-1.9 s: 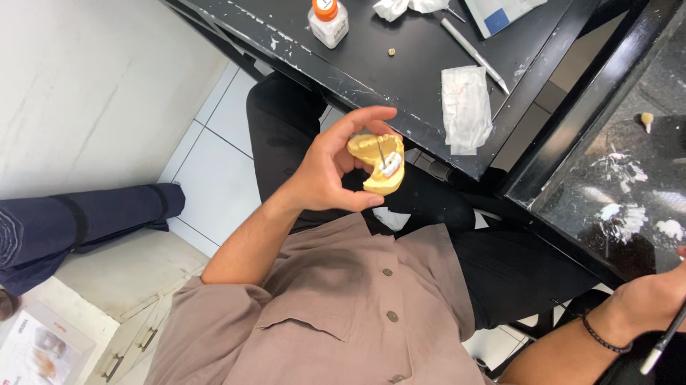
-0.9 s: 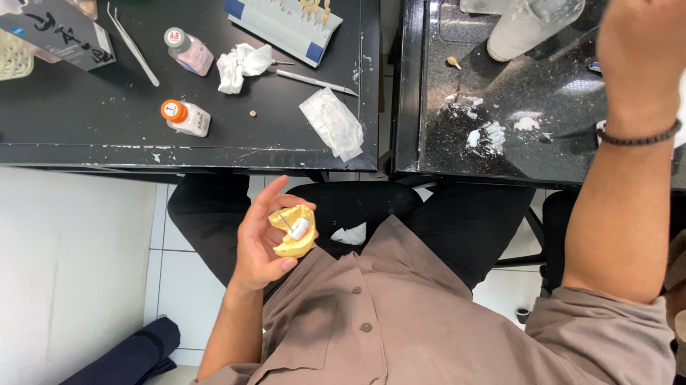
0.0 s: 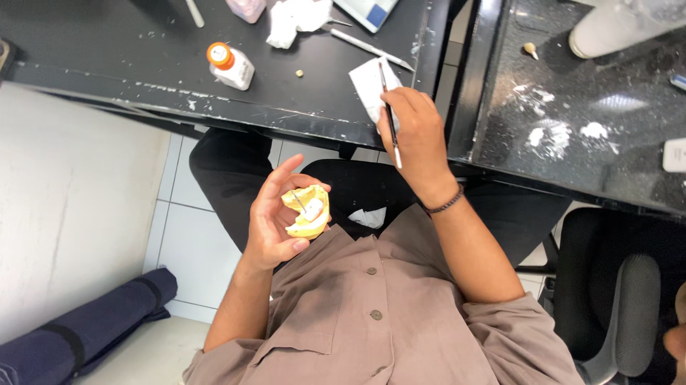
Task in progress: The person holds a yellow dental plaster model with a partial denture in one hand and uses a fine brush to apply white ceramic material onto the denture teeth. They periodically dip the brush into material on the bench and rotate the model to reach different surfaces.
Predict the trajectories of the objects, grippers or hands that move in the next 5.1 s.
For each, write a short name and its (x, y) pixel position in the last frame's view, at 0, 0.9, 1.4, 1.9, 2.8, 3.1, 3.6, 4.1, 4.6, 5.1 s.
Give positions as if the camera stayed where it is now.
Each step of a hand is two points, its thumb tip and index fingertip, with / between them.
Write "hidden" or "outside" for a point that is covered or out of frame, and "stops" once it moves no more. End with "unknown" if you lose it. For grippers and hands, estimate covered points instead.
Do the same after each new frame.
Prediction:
yellow dental plaster model with partial denture: (308, 211) (333, 218) (334, 213) (331, 212) (330, 212) (330, 212) (332, 212) (385, 224) (394, 231) (395, 232)
fine black-handled brush: (390, 115) (661, 223) outside outside outside outside (678, 194) (519, 289) (485, 286) (483, 285)
left hand: (307, 240)/(298, 154) (319, 247)/(332, 161) (322, 236)/(332, 153) (320, 237)/(329, 155) (319, 236)/(326, 155) (318, 237)/(325, 155) (321, 237)/(328, 155) (377, 252)/(385, 168) (388, 265)/(392, 174) (392, 268)/(394, 174)
right hand: (382, 112)/(383, 98) (632, 174)/(645, 172) (631, 143)/(637, 143) (625, 149)/(631, 158) (622, 143)/(635, 155) (621, 142)/(631, 154) (621, 146)/(631, 155) (479, 263)/(490, 254) (445, 260)/(460, 253) (436, 258)/(454, 255)

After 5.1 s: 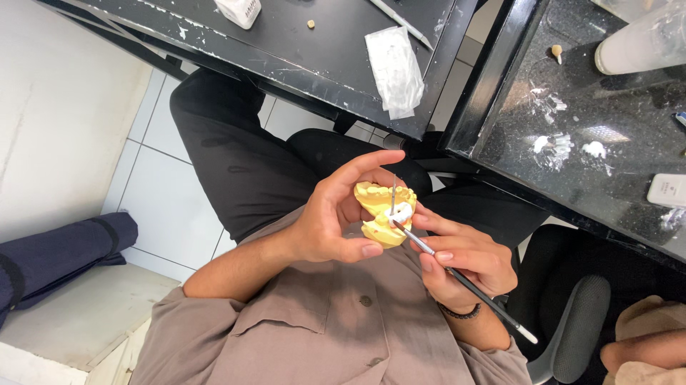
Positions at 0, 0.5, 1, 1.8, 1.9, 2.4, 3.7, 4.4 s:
fine black-handled brush: (465, 281) (466, 284) (466, 293) (465, 307) (464, 307) (465, 308) (469, 313) (472, 313)
left hand: (377, 249)/(397, 152) (378, 251)/(398, 153) (381, 255)/(398, 152) (388, 266)/(389, 160) (388, 265)/(388, 161) (385, 268)/(388, 161) stops
right hand: (423, 247)/(443, 246) (424, 247)/(444, 248) (427, 258)/(447, 259) (425, 269)/(444, 265) (425, 268)/(443, 265) (426, 270)/(444, 268) (426, 273)/(448, 269) (431, 274)/(450, 270)

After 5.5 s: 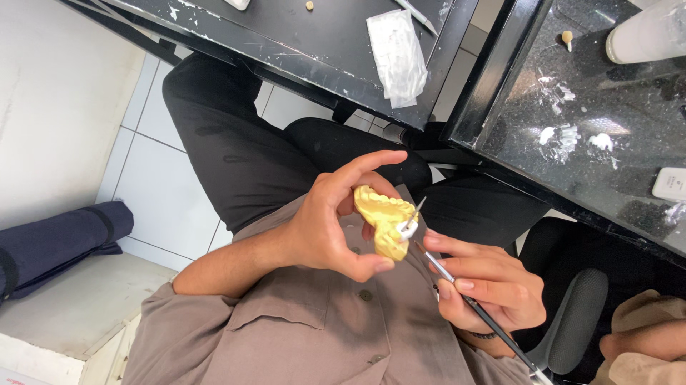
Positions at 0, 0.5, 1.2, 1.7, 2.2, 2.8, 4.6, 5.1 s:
yellow dental plaster model with partial denture: (387, 220) (366, 250) (369, 252) (368, 251) (375, 245) (398, 192) (314, 76) (300, 61)
fine black-handled brush: (479, 311) (500, 315) (471, 315) (470, 314) (493, 308) (476, 260) hidden (444, 103)
left hand: (383, 263)/(399, 152) (371, 236)/(413, 237) (384, 229)/(420, 239) (386, 229)/(423, 242) (383, 220)/(415, 232) (402, 232)/(387, 137) (330, 111)/(313, 38) (319, 95)/(296, 24)
right hand: (440, 277)/(464, 273) (442, 281)/(459, 280) (414, 278)/(434, 278) (412, 277)/(433, 277) (441, 270)/(464, 267) (427, 238)/(430, 189) unknown

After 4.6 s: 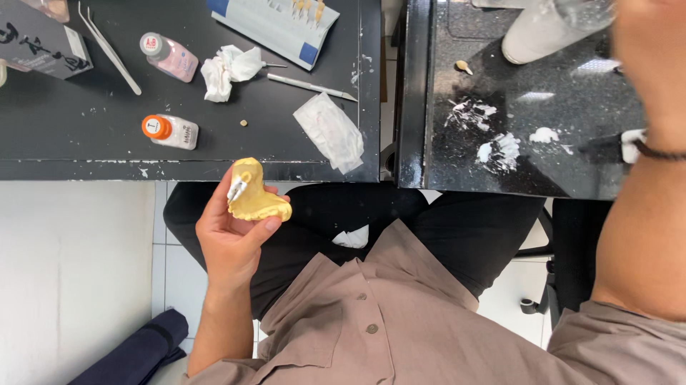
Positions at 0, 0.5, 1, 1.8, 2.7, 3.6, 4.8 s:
yellow dental plaster model with partial denture: (253, 195) (241, 184) (224, 189) (248, 198) (303, 246) (314, 264) (320, 254)
fine black-handled brush: hidden (366, 176) (331, 163) (360, 181) (410, 300) (416, 342) hidden
left hand: (276, 217)/(242, 165) (265, 205)/(228, 156) (248, 210)/(212, 162) (270, 224)/(240, 167) (307, 266)/(296, 223) (312, 279)/(308, 246) (327, 282)/(315, 225)

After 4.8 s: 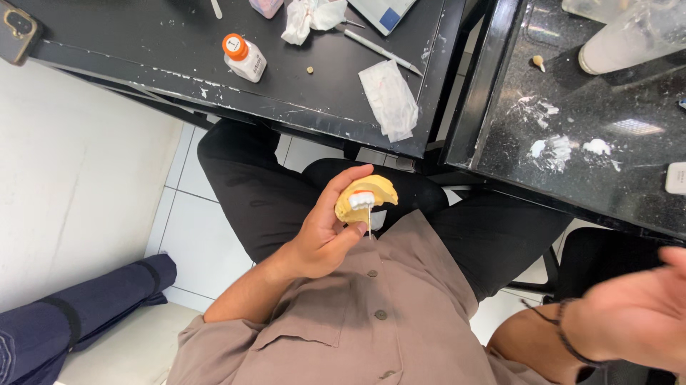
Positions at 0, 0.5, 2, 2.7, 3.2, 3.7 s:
yellow dental plaster model with partial denture: (364, 199) (373, 206) (376, 212) (378, 214) stops
fine black-handled brush: hidden (478, 295) (466, 302) stops
left hand: (363, 227)/(368, 169) (365, 223)/(376, 178) (370, 231)/(381, 184) (369, 231)/(383, 186) (368, 233)/(385, 189) (365, 231)/(387, 193)
right hand: outside (424, 241)/(435, 240) (419, 254)/(433, 253) stops

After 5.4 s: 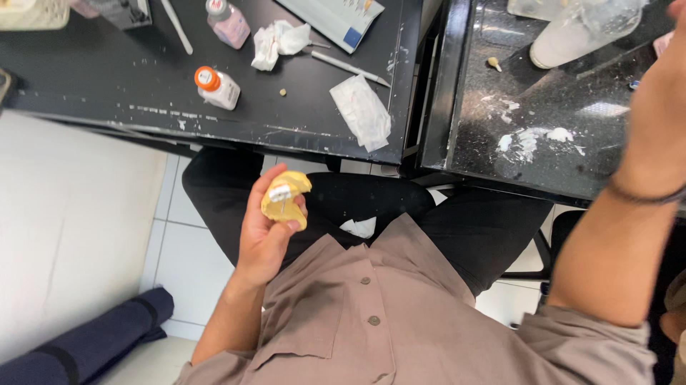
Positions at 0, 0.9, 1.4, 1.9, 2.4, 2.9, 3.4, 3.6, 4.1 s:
yellow dental plaster model with partial denture: (285, 199) (260, 216) (282, 232) (205, 226) (130, 240) (107, 248) (152, 235) (140, 240) (120, 251)
fine black-handled brush: hidden (381, 171) (448, 267) outside (394, 274) (352, 150) (364, 170) (317, 223) (252, 214)
left hand: (296, 222)/(282, 168) (269, 244)/(257, 184) (286, 265)/(282, 190) (216, 259)/(194, 185) (147, 265)/(111, 202) (118, 273)/(83, 218) (162, 257)/(131, 198) (152, 261)/(119, 201) (132, 269)/(99, 215)
right hand: (624, 27)/(618, 21) (363, 151)/(360, 147) (432, 249)/(413, 235) outside (394, 266)/(350, 274) (344, 144)/(342, 135) (340, 161)/(338, 153) (297, 220)/(293, 210) (227, 228)/(212, 216)

